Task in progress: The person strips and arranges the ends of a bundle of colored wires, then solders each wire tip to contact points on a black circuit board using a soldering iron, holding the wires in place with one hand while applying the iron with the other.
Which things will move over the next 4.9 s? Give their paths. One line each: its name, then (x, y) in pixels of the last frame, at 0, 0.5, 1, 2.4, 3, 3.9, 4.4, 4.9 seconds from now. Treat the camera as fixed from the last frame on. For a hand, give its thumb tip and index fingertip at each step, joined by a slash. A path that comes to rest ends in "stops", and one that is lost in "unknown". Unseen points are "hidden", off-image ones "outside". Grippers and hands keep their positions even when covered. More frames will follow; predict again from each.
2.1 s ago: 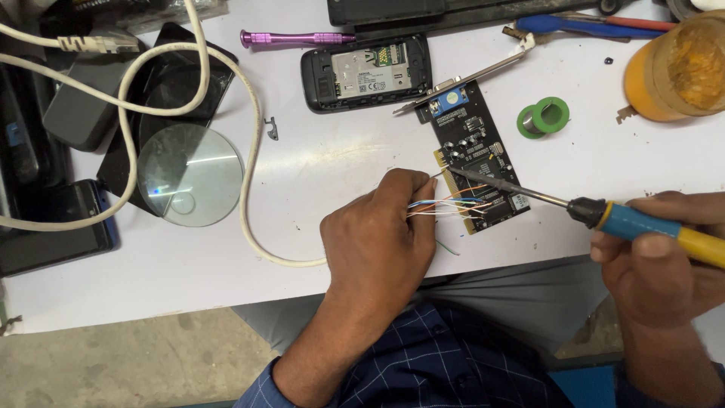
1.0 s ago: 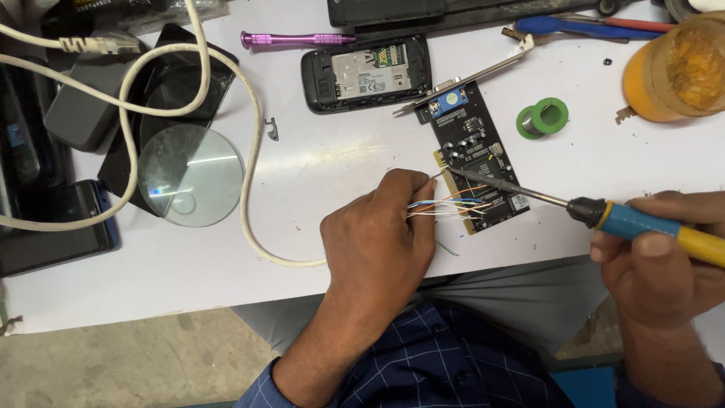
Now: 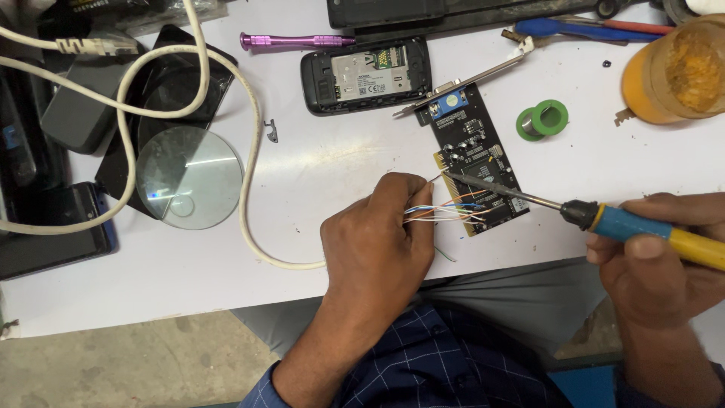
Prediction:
blue and yellow soldering iron: (609, 221) (624, 218) (619, 220) (631, 184) (573, 226) outside outside (634, 229)
white cable with colored wire ends: (413, 214) (415, 213) (416, 212) (431, 265) (458, 271) (391, 254) (397, 227) (410, 224)
jar of orange flux paste: (677, 75) (677, 75) (677, 75) (522, 195) (499, 214) (641, 135) (627, 110) (627, 110)
left hand: (428, 191)/(419, 196) (433, 190)/(422, 195) (433, 188)/(422, 193) (474, 225)/(464, 218) (442, 265)/(441, 249) (429, 230)/(423, 218) (421, 210)/(423, 199) (431, 204)/(425, 202)
right hand: (643, 229)/(638, 212) (655, 224)/(646, 205) (657, 229)/(645, 208) (521, 260)/(583, 224) (498, 289)/(527, 263) (597, 187)/outside (697, 179)/outside (688, 271)/(663, 227)

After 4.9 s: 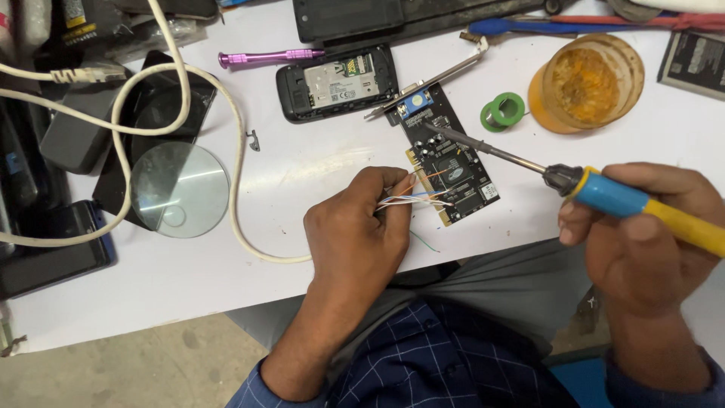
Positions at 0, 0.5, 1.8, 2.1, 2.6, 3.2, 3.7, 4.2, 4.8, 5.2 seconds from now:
blue and yellow soldering iron: (597, 190) (600, 186) (574, 206) (577, 205) (573, 203) (580, 203) (573, 202) (574, 203) (584, 199) (627, 186)
right hand: (645, 222)/(624, 186) (645, 197)/(618, 181) (611, 215)/(602, 189) (613, 214)/(603, 191) (609, 209)/(602, 188) (620, 211)/(606, 191) (612, 206)/(602, 194) (615, 207)/(601, 190) (629, 205)/(605, 190) (669, 201)/(629, 189)

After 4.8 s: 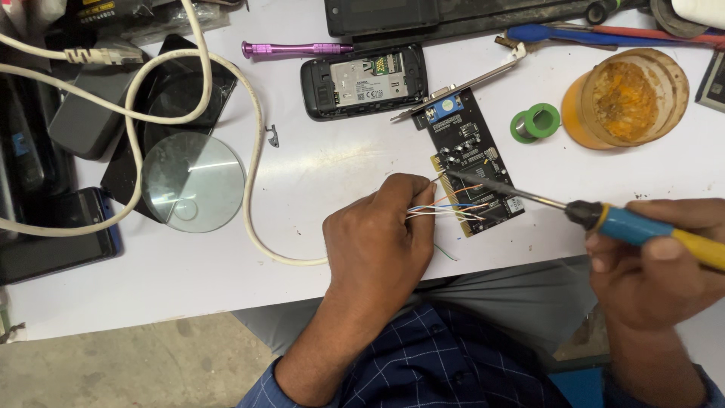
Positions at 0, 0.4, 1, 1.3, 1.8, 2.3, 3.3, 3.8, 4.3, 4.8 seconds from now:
blue and yellow soldering iron: (614, 221) (660, 211) (635, 202) (644, 190) (649, 200) (645, 204) (624, 231) (611, 234) stops
white cable with colored wire ends: (415, 211) (413, 213) (410, 205) (407, 204) (404, 207) (399, 205) (401, 222) stops
left hand: (431, 190)/(421, 195) (430, 191)/(420, 196) (425, 185)/(415, 188) (422, 184)/(412, 187) (419, 187)/(409, 189) (415, 187)/(405, 192) (418, 204)/(410, 209) stops
right hand: (664, 232)/(636, 213) (706, 231)/(661, 213) (677, 232)/(648, 211) (667, 228)/(650, 205) (692, 225)/(651, 208) (683, 229)/(648, 213) (674, 258)/(628, 226) (659, 259)/(622, 221) (656, 259)/(620, 223) (649, 258)/(619, 230)

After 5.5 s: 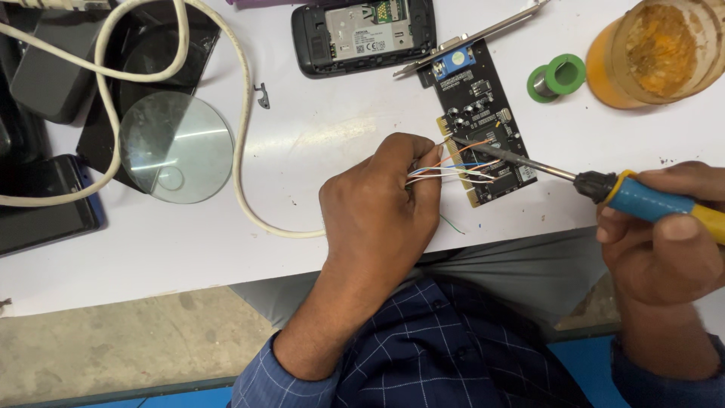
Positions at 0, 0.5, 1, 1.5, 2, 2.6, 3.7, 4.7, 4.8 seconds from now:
blue and yellow soldering iron: (631, 195) (634, 193) (630, 191) (630, 190) (630, 191) (626, 191) (664, 175) (653, 160) (658, 164)
white cable with colored wire ends: (417, 175) (416, 175) (416, 174) (416, 173) (415, 174) (414, 172) (414, 168) (407, 158) (405, 159)
left hand: (438, 152)/(426, 158) (437, 153)/(427, 158) (437, 153)/(426, 159) (436, 152)/(425, 158) (437, 153)/(426, 157) (435, 151)/(424, 157) (432, 145)/(421, 151) (425, 133)/(417, 140) (424, 134)/(417, 140)
right hand: (677, 216)/(650, 186) (683, 213)/(653, 178) (683, 215)/(649, 191) (680, 213)/(648, 181) (679, 213)/(647, 180) (676, 210)/(647, 173) outside/(667, 183) (699, 188)/(662, 169) (711, 183)/(664, 166)

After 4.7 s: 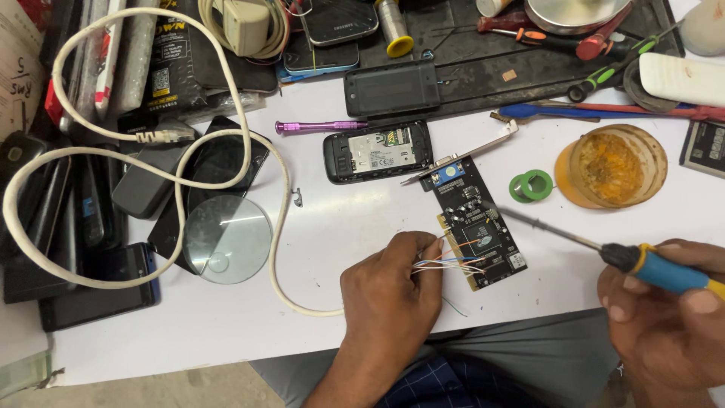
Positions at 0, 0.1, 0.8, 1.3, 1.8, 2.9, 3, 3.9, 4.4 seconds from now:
blue and yellow soldering iron: (650, 265) (656, 269) (696, 245) (680, 271) (654, 275) (625, 282) (625, 280) (629, 281) (632, 280)
white cable with colored wire ends: (421, 265) (419, 265) (420, 272) (397, 265) (414, 262) (418, 257) stops
left hand: (436, 244)/(429, 249) (436, 244)/(429, 249) (441, 251)/(432, 256) (427, 258)/(427, 263) (432, 259)/(427, 260) (430, 255)/(422, 269) (430, 254)/(420, 272) stops
right hand: (698, 296)/(661, 274) (710, 291)/(663, 270) (723, 278)/(687, 258) (712, 303)/(674, 274) (694, 311)/(652, 277) (654, 309)/(630, 273) (641, 301)/(626, 272) (660, 313)/(631, 281) (658, 309)/(628, 281)

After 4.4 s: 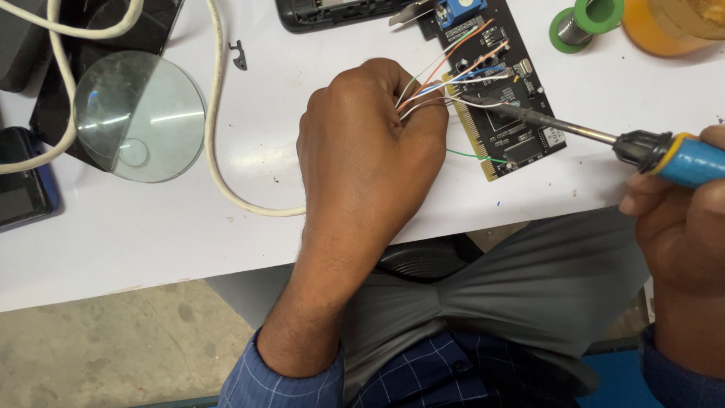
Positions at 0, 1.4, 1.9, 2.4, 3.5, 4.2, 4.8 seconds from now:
blue and yellow soldering iron: (682, 158) (682, 158) (684, 156) (692, 155) (722, 136) outside (662, 41)
white cable with colored wire ends: (409, 102) (410, 100) (410, 100) (410, 98) (401, 111) (393, 114) (397, 161)
left hand: (422, 100)/(410, 136) (421, 99)/(413, 127) (423, 98)/(415, 123) (423, 95)/(418, 120) (438, 89)/(429, 104) (445, 105)/(452, 98) (457, 152)/(468, 137)
right hand: (717, 188)/(672, 164) (721, 190)/(676, 163) (722, 187)/(680, 162) outside/(678, 162) outside/(667, 189) outside/(670, 163) (514, 155)/(599, 89)

